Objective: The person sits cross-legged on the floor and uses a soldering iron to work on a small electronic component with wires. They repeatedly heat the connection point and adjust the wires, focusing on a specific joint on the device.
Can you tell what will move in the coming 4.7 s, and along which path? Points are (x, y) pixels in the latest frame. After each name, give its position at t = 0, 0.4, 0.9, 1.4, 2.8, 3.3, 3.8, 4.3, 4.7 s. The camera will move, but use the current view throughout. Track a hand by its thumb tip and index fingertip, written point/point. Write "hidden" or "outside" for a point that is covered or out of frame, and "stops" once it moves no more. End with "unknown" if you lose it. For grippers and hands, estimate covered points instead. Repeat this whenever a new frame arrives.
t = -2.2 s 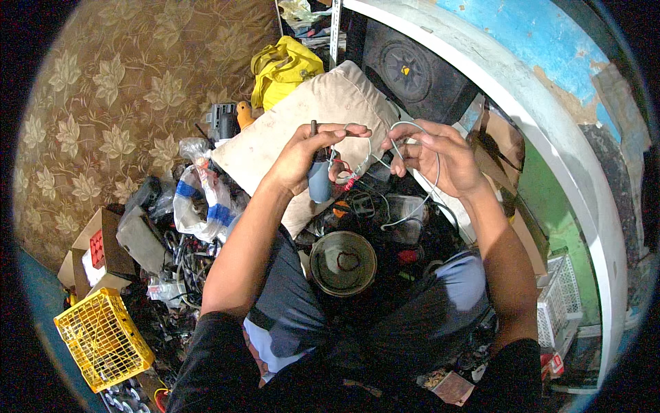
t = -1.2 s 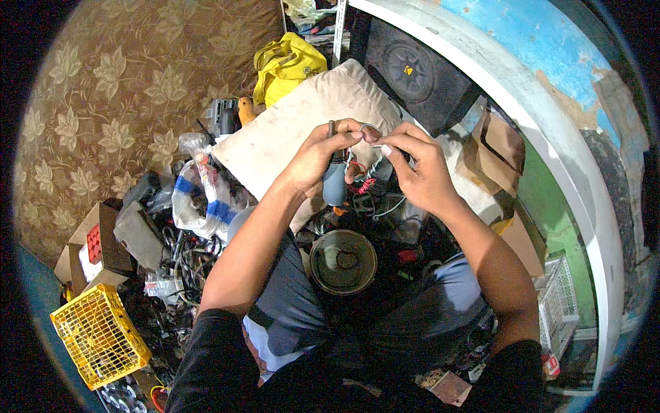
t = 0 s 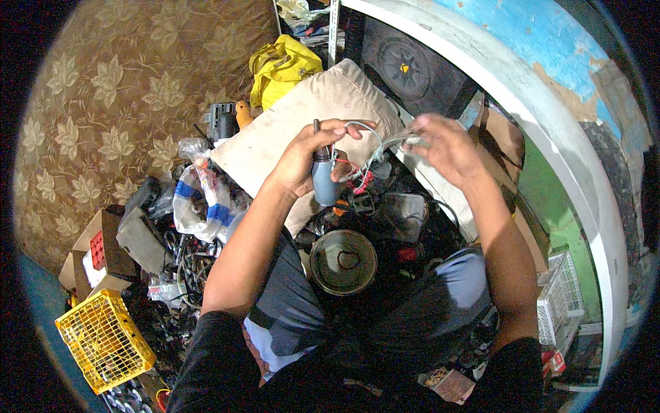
blue-gray cylindrical tool with dark shaft: (324, 179) (303, 157) (277, 138) (257, 132) (305, 184) (318, 188) (304, 179) (322, 190) (332, 196)
pale knotted wire with red coil: (375, 157) (346, 118) (301, 101) (274, 101) (345, 176) (360, 172) (344, 146) (364, 167) (367, 165)
left hand: (342, 129)/(354, 140) (296, 105)/(309, 105) (254, 99)/(262, 94) (234, 103)/(238, 98) (316, 132)/(332, 134) (339, 135)/(356, 137) (318, 125)/(332, 123) (343, 142)/(356, 142) (356, 153)/(367, 152)
right hand: (425, 114)/(424, 126) (517, 97)/(500, 92) (516, 112)/(507, 101) (515, 117)/(502, 114) (351, 172)/(337, 170) (382, 155)/(383, 158) (465, 131)/(459, 146) (409, 130)/(398, 146) (377, 162)/(379, 160)

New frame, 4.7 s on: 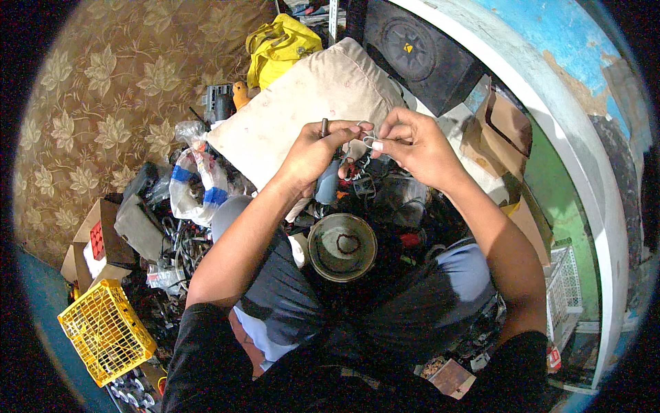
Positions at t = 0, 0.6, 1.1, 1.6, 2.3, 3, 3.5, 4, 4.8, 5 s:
blue-gray cylindrical tool with dark shaft: (328, 180) (330, 190) (322, 180) (306, 159) (260, 135) (317, 173) (317, 179) (315, 171) (323, 176) (328, 182)
pale knotted wire with red coil: (366, 147) (365, 170) (368, 154) (359, 121) (283, 99) (364, 160) (370, 151) (365, 145) (367, 155) (368, 152)
left hand: (354, 134)/(366, 134) (371, 147)/(382, 151) (353, 132)/(362, 136) (316, 104)/(330, 105) (245, 91)/(249, 87) (339, 118)/(354, 121) (351, 131)/(368, 133) (336, 118)/(348, 121) (345, 125)/(357, 126) (355, 132)/(366, 134)
right hand: (377, 144)/(378, 141) (371, 145)/(365, 139) (378, 139)/(379, 144) (498, 79)/(469, 80) (489, 106)/(477, 108) (372, 155)/(364, 152) (389, 135)/(397, 144) (467, 120)/(447, 135) (379, 145)/(381, 142) (376, 143)/(387, 135)

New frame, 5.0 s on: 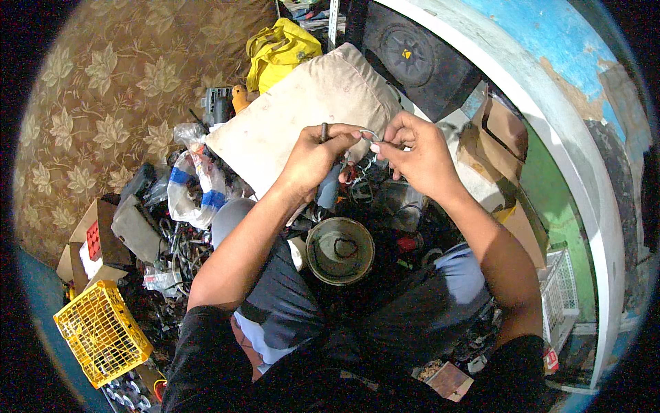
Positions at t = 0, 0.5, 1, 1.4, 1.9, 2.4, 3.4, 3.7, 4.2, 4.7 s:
blue-gray cylindrical tool with dark shaft: (329, 186) (327, 190) (324, 187) (305, 170) (280, 153) (278, 147) (265, 148) (291, 161) (306, 175) (309, 174)
pale knotted wire with red coil: (369, 157) (374, 171) (372, 170) (363, 142) (326, 113) (321, 106) (312, 116) (342, 128) (359, 165) (358, 177)
left hand: (357, 138)/(367, 140) (365, 147)/(375, 152) (358, 141)/(371, 146) (327, 117)/(338, 119) (283, 100)/(297, 100) (274, 94)/(282, 92) (269, 99)/(278, 100) (307, 108)/(316, 113) (338, 126)/(345, 135) (340, 127)/(346, 137)
right hand: (377, 148)/(387, 141) (375, 158)/(378, 156) (383, 158)/(380, 151) (453, 101)/(443, 117) (507, 90)/(487, 78) (480, 131)/(474, 124) (453, 147)/(451, 140) (404, 158)/(411, 109) (368, 145)/(351, 125) (361, 186)/(344, 171)

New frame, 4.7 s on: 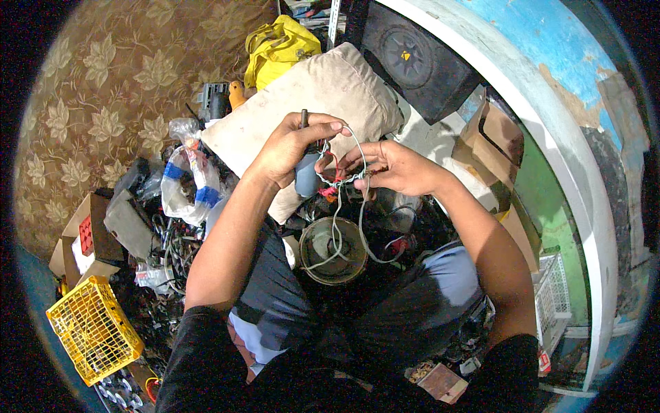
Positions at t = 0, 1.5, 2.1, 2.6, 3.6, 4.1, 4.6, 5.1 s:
blue-gray cylindrical tool with dark shaft: (306, 172) (301, 165) (310, 172) (319, 181) (309, 176) (301, 161) (292, 156) (288, 154)
pale knotted wire with red coil: (355, 177) (357, 143) (359, 160) (359, 156) (368, 158) (362, 137) (362, 119) (357, 117)
left hand: (339, 126)/(344, 136) (322, 117)/(330, 119) (334, 129)/(341, 131) (349, 136)/(357, 139) (344, 135)/(349, 141) (326, 115)/(333, 122) (312, 109)/(320, 114) (305, 108)/(314, 110)
right hand: (358, 186)/(341, 170) (402, 132)/(399, 138) (386, 142)/(370, 145) (369, 150)/(376, 150) (393, 146)/(393, 144) (491, 98)/(439, 76) (493, 81)/(456, 66) (502, 91)/(492, 112)

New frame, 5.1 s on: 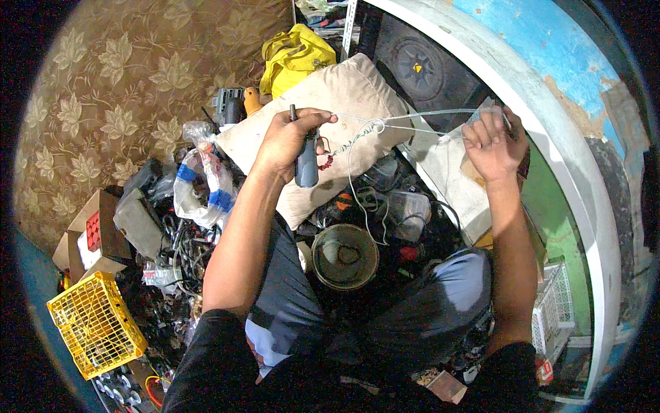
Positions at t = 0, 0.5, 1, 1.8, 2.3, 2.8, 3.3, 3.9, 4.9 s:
blue-gray cylindrical tool with dark shaft: (305, 161) (298, 156) (286, 151) (317, 171) (306, 169) (271, 157) (305, 169) (310, 176) (321, 172)
pale knotted wire with red coil: (372, 127) (357, 119) (339, 113) (373, 158) (363, 147) (322, 126) (353, 156) (359, 160) (370, 157)
left hand: (323, 117)/(331, 119) (310, 112)/(318, 113) (295, 106)/(301, 108) (345, 131)/(350, 135) (334, 131)/(338, 134) (282, 113)/(288, 114) (331, 128)/(336, 130) (336, 134)/(341, 138) (341, 126)/(349, 121)
right hand: (508, 103)/(498, 123) (495, 110)/(489, 118) (495, 113)/(474, 107) (392, 142)/(383, 137) (502, 105)/(493, 111) (470, 161)/(474, 165) (365, 155)/(355, 139) (383, 161)/(383, 159) (389, 146)/(385, 146)

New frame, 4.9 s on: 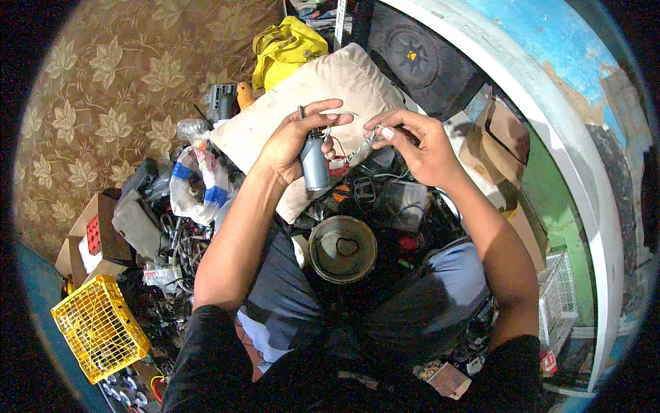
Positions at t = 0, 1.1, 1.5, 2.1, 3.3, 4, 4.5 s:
blue-gray cylindrical tool with dark shaft: (313, 163) (317, 173) (319, 176) (322, 178) (310, 167) (298, 160) (283, 144)
pale knotted wire with red coil: (363, 146) (362, 152) (365, 150) (366, 156) (366, 151) (352, 127) (337, 115)
left hand: (331, 115)/(340, 110) (346, 131)/(360, 119) (349, 140)/(364, 128) (352, 141)/(371, 130) (339, 130)/(351, 123) (315, 109)/(324, 117) (283, 95)/(308, 95)
right hand: (382, 134)/(377, 134) (381, 146)/(375, 140) (373, 142)/(375, 135) (365, 136)/(363, 130) (406, 117)/(396, 128) (460, 86)/(446, 82) (468, 115)/(462, 106)

